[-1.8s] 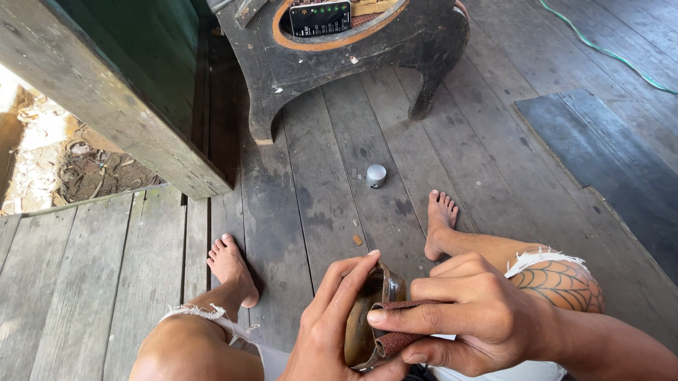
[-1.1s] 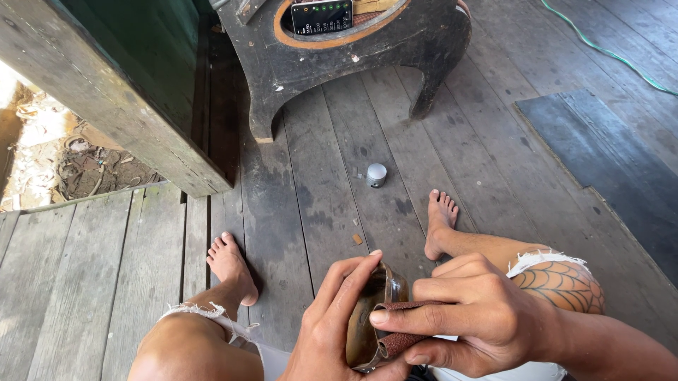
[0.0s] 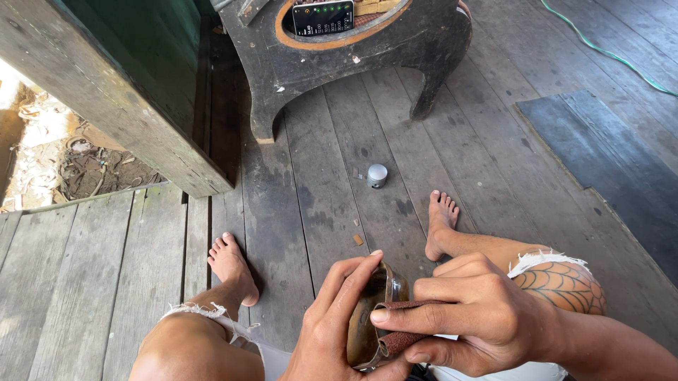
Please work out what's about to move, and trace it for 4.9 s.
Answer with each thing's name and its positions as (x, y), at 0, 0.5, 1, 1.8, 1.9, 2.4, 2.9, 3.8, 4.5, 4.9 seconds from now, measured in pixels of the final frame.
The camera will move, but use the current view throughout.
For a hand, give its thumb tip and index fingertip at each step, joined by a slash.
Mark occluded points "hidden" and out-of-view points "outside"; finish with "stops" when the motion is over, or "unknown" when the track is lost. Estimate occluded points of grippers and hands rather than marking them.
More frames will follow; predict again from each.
rolled reddish-brown sandpaper: (403, 330) (402, 330) (403, 330) (404, 330) (403, 330) (404, 330) (405, 331) (403, 331) (406, 272) (395, 300)
right hand: (406, 353)/(379, 321) (406, 351)/(378, 320) (408, 352)/(379, 321) (409, 354)/(380, 322) (409, 354)/(380, 322) (408, 354)/(381, 322) (408, 354)/(380, 322) (407, 354)/(378, 323) (402, 294)/(385, 255) (397, 320)/(374, 288)

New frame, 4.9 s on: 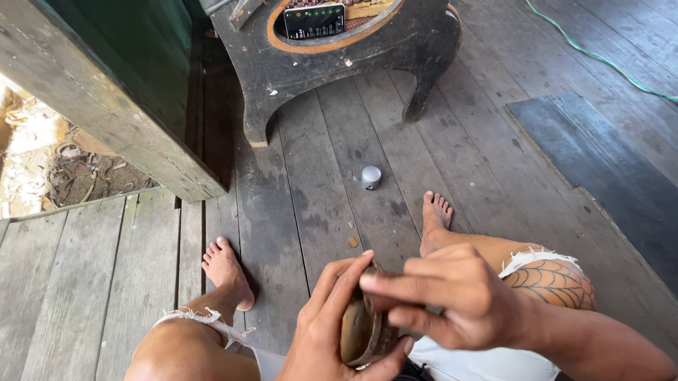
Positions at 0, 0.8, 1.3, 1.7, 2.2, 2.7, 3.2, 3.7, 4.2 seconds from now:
rolled reddish-brown sandpaper: (388, 297) (410, 333) (412, 345) (411, 358) (401, 339) (400, 312) (397, 292) (397, 280) (469, 247)
left hand: (403, 344)/(373, 257) (415, 354)/(379, 264) (391, 334)/(386, 268) (382, 332)/(384, 269) (414, 361)/(379, 264) (412, 357)/(379, 264) (413, 357)/(378, 265) (411, 358)/(376, 265) (416, 351)/(369, 266)
right hand: (390, 317)/(367, 286) (415, 354)/(385, 319) (408, 360)/(388, 332) (398, 366)/(384, 349) (402, 361)/(377, 325) (403, 330)/(382, 295) (398, 311)/(379, 276) (397, 293)/(378, 260) (456, 265)/(445, 227)

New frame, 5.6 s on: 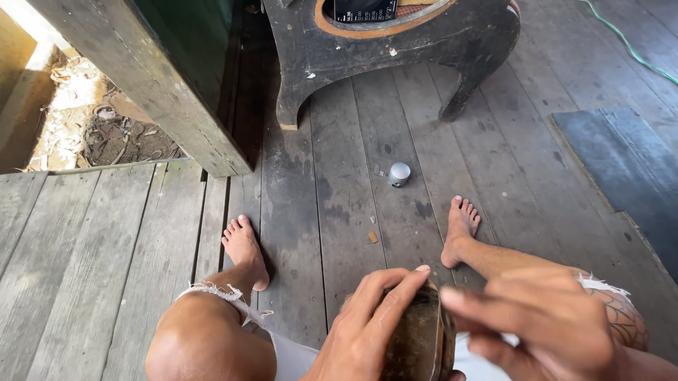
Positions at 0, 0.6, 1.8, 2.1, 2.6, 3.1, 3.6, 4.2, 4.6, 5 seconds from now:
brown metal cover: (417, 337) (414, 335) (415, 340) (415, 340) (415, 341) (410, 342) (411, 342) (405, 342) stops
rolled reddish-brown sandpaper: (471, 320) (451, 284) (451, 302) (458, 313) (450, 308) (446, 320) (446, 324) (447, 329) (442, 320) (445, 336)
left hand: (457, 372)/(429, 274) (457, 372)/(426, 271) (452, 375)/(428, 271) (452, 374)/(426, 271) (453, 375)/(423, 272) (453, 374)/(424, 274) (454, 372)/(424, 277) (453, 369)/(419, 275) (449, 370)/(416, 278) (445, 363)/(420, 281)
right hand: (467, 340)/(452, 295) (444, 305)/(431, 266) (452, 331)/(434, 289) (456, 332)/(437, 287) (448, 330)/(434, 285) (445, 340)/(428, 296) (446, 342)/(429, 302) (452, 349)/(430, 306) (444, 344)/(424, 304) (449, 358)/(428, 317)

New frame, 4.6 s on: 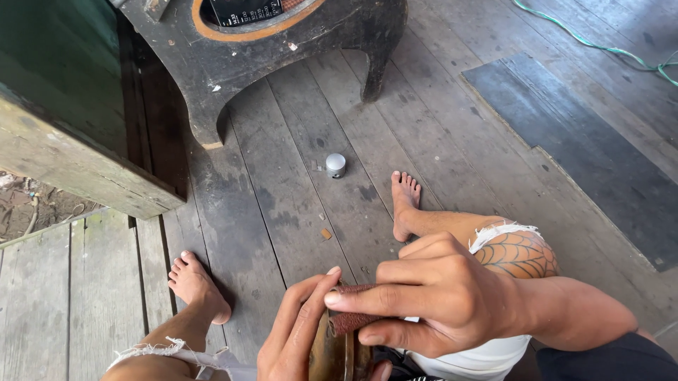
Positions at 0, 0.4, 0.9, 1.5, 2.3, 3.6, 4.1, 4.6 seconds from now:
rolled reddish-brown sandpaper: (355, 314) (359, 330) (357, 340) (351, 333) (355, 334) (356, 337) stops
left hand: (390, 355)/(341, 275) (385, 349)/(344, 277) (355, 331)/(343, 279) (374, 350)/(339, 282) (339, 332)/(341, 287) stops
right hand: (361, 338)/(334, 305) (366, 351)/(340, 317) (369, 362)/(338, 324) (363, 354)/(334, 317) (368, 357)/(338, 319) (370, 361)/(340, 324) stops

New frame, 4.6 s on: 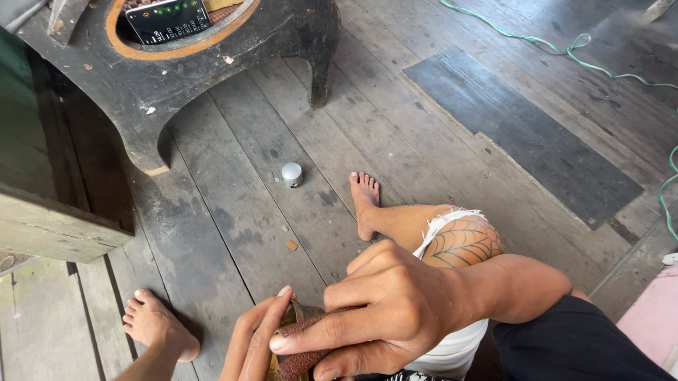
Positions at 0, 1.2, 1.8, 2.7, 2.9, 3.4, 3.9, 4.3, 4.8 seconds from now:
rolled reddish-brown sandpaper: (303, 353) (300, 345) (305, 358) (294, 336) (300, 352) (307, 359) (303, 344) (304, 343) (302, 338)
left hand: (301, 340)/(297, 297) (324, 348)/(294, 291) (309, 344)/(296, 294) (352, 353)/(289, 289) (331, 345)/(296, 289) (327, 338)/(299, 289) (352, 353)/(295, 288) (348, 356)/(298, 287) (348, 354)/(294, 283)
right hand: (317, 371)/(285, 342) (316, 366)/(283, 334) (315, 371)/(285, 344) (308, 352)/(275, 328) (312, 371)/(278, 339) (315, 380)/(284, 347) (313, 362)/(279, 335) (313, 362)/(281, 331) (309, 357)/(278, 329)

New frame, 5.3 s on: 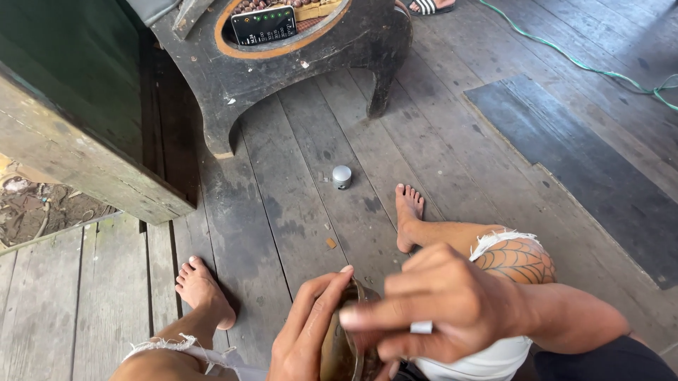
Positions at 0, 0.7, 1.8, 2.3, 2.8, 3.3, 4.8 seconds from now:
rolled reddish-brown sandpaper: (370, 332) (381, 349) (386, 363) (386, 362) (380, 323) (375, 313) (374, 346)
left hand: (398, 352)/(355, 272) (350, 321)/(359, 280) (358, 329)/(361, 284) (353, 323)/(360, 286) (400, 355)/(354, 276) (404, 354)/(356, 277) (347, 326)/(350, 274)
right hand: (379, 349)/(349, 319) (391, 355)/(364, 343) (390, 369)/(369, 358) (393, 356)/(367, 352) (387, 336)/(363, 309) (381, 335)/(356, 297) (388, 368)/(359, 332)

